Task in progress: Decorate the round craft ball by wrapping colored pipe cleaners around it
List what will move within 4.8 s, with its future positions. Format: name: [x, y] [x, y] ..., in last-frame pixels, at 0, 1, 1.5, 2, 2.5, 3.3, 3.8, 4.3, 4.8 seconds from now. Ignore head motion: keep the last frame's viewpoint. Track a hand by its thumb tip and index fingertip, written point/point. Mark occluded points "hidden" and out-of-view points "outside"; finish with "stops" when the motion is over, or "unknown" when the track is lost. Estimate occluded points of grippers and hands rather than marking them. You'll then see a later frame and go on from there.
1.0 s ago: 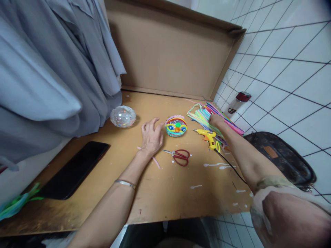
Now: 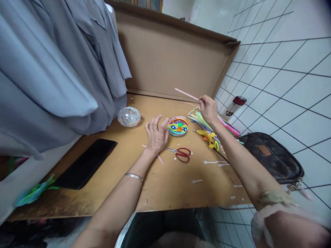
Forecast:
long light pink pipe cleaner: [197, 99] [181, 124] [177, 127] [175, 125] [167, 123] [166, 128] [172, 128] [176, 129] [177, 129]
left hand: [166, 129]/[167, 120] [160, 126]/[161, 125] [163, 127]/[164, 129] [166, 129]/[168, 131] [160, 127]/[161, 128] [162, 126]/[160, 128] [163, 126]/[164, 128] [167, 131]/[169, 131] [168, 132]/[169, 135]
right hand: [200, 103]/[196, 104] [184, 127]/[181, 126] [178, 130]/[177, 130] [177, 127]/[176, 126] [168, 125]/[168, 124] [167, 129]/[166, 129] [171, 131]/[170, 129] [175, 129]/[173, 129] [175, 129]/[173, 129]

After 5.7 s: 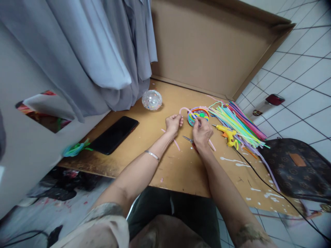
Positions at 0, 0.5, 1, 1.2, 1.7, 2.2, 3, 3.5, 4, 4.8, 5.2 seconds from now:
long light pink pipe cleaner: [194, 116] [193, 114] [193, 114] [193, 115] [194, 115] [194, 114] [190, 123] stops
left hand: [183, 115]/[182, 118] [188, 114]/[187, 117] [194, 116]/[190, 119] [195, 116]/[190, 121] [194, 118]/[191, 121] [193, 117]/[190, 120] [199, 123]/[194, 123] [194, 121]/[193, 116] [194, 117]/[190, 119] stops
right hand: [197, 120]/[195, 119] [195, 120]/[193, 119] [194, 120]/[192, 119] [194, 120]/[191, 120] [194, 120]/[191, 122] [194, 120]/[191, 122] [194, 118]/[191, 118] [193, 119]/[189, 120] [191, 121]/[188, 122] [191, 119]/[188, 119] [194, 120]/[191, 119]

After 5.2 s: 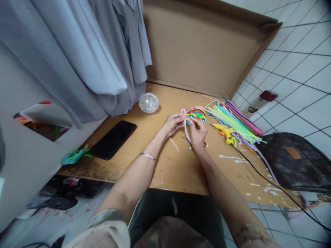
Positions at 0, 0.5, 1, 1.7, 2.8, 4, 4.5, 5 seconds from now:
long light pink pipe cleaner: [185, 124] [184, 123] [181, 125] [190, 120] stops
right hand: [190, 120]/[188, 119] [188, 124]/[189, 122] [182, 125]/[179, 123] [188, 122]/[185, 124] [186, 124]/[185, 127] [188, 126]/[186, 129] [189, 123]/[184, 127] [190, 124]/[186, 130]

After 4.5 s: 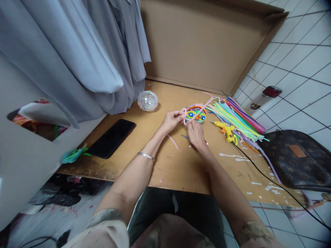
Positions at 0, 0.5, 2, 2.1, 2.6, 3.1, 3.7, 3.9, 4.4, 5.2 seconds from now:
long light pink pipe cleaner: [191, 121] [192, 119] [192, 119] [192, 119] [191, 119] [193, 120] [193, 118] [193, 118] [193, 119] [187, 114]
left hand: [189, 116]/[184, 119] [189, 116]/[185, 119] [188, 116]/[185, 119] [188, 116]/[185, 118] [188, 116]/[184, 119] [188, 116]/[184, 119] [188, 115]/[186, 118] [187, 115]/[185, 118] [188, 118]/[185, 120] [183, 112]/[179, 116]

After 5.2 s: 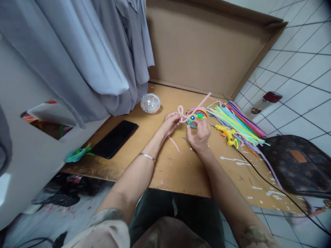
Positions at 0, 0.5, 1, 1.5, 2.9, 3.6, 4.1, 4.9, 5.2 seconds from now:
long light pink pipe cleaner: [188, 117] [191, 118] [193, 121] [194, 121] [193, 120] [192, 119] [198, 119] [195, 122] [195, 121]
left hand: [185, 115]/[181, 118] [186, 115]/[182, 118] [188, 117]/[184, 119] [189, 118]/[186, 120] [194, 118]/[191, 121] [193, 118]/[194, 118] [193, 120]/[191, 119] [193, 120]/[189, 124] [192, 120]/[189, 124]
right hand: [188, 125]/[189, 125] [196, 124]/[193, 122] [193, 120]/[192, 121] [192, 121]/[192, 124] [187, 124]/[192, 126] [190, 121]/[194, 125] [198, 117]/[198, 124] [194, 120]/[193, 125] [194, 120]/[193, 125]

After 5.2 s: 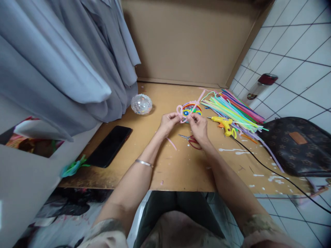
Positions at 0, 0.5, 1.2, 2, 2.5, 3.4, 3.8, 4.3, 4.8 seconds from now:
long light pink pipe cleaner: [188, 116] [188, 115] [190, 117] [187, 116] [187, 116] [188, 116] [187, 116] [188, 116] [180, 113]
right hand: [187, 116]/[187, 121] [186, 116]/[187, 122] [188, 117]/[189, 120] [186, 117]/[183, 120] [186, 116]/[185, 119] [187, 117]/[187, 121] [188, 117]/[187, 121] [188, 116]/[188, 122] [192, 137]/[190, 136]

